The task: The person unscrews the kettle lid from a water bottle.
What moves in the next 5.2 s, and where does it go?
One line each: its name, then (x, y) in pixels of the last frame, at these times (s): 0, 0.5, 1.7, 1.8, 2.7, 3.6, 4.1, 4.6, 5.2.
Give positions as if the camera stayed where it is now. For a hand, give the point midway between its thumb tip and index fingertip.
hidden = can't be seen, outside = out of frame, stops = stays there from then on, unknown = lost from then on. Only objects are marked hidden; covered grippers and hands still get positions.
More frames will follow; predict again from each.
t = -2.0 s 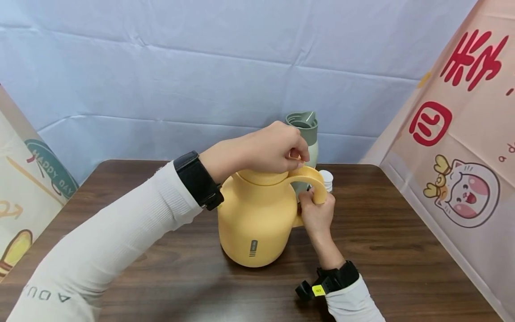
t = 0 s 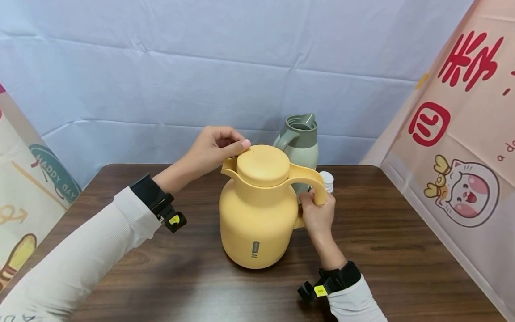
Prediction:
left hand: (254, 148) (247, 155) (250, 162) (252, 163) (284, 166) (293, 173) (293, 171) (295, 163) (293, 156)

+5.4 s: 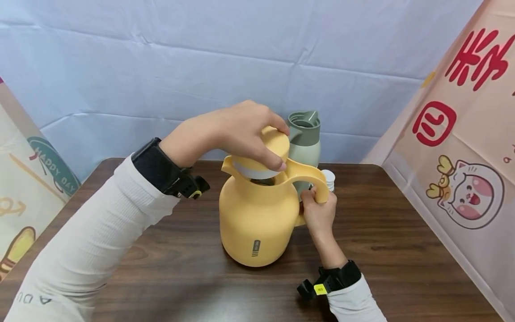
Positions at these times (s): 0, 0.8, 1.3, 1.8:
yellow and white kettle lid: (261, 154) (231, 144) (205, 146) (195, 155)
left hand: (292, 152) (261, 140) (236, 143) (225, 154)

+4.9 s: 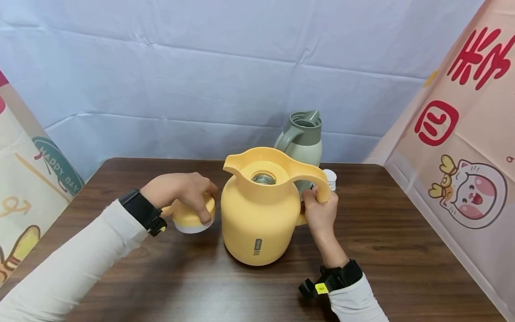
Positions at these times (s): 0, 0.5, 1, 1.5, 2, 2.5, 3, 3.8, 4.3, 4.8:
yellow and white kettle lid: (193, 213) (190, 232) (187, 230) (189, 230) (188, 218) (188, 216) (191, 218) (197, 228) stops
left hand: (218, 214) (210, 225) (199, 227) (192, 225) (191, 216) (196, 213) (198, 216) (202, 227) stops

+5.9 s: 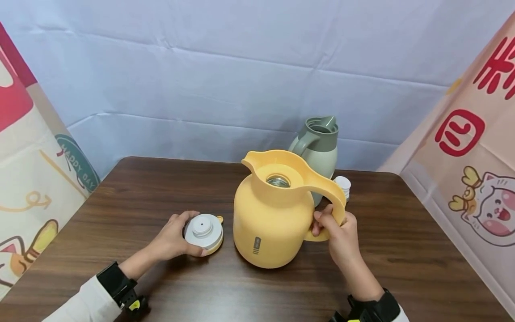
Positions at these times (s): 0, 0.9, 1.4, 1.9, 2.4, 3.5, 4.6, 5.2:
yellow thermos kettle: (274, 211) (268, 206) (254, 192) (244, 180) (237, 169) (232, 156) stops
yellow and white kettle lid: (204, 234) (204, 231) (198, 221) (194, 210) (192, 202) (190, 187) stops
left hand: (209, 231) (207, 230) (202, 220) (197, 208) (195, 200) (192, 188) stops
right hand: (324, 217) (314, 217) (295, 202) (282, 187) (272, 176) (266, 159) stops

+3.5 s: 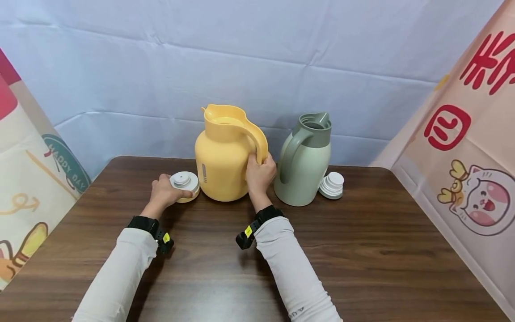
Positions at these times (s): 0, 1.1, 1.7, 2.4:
right hand: (260, 157) (262, 155) (261, 154) (267, 167)

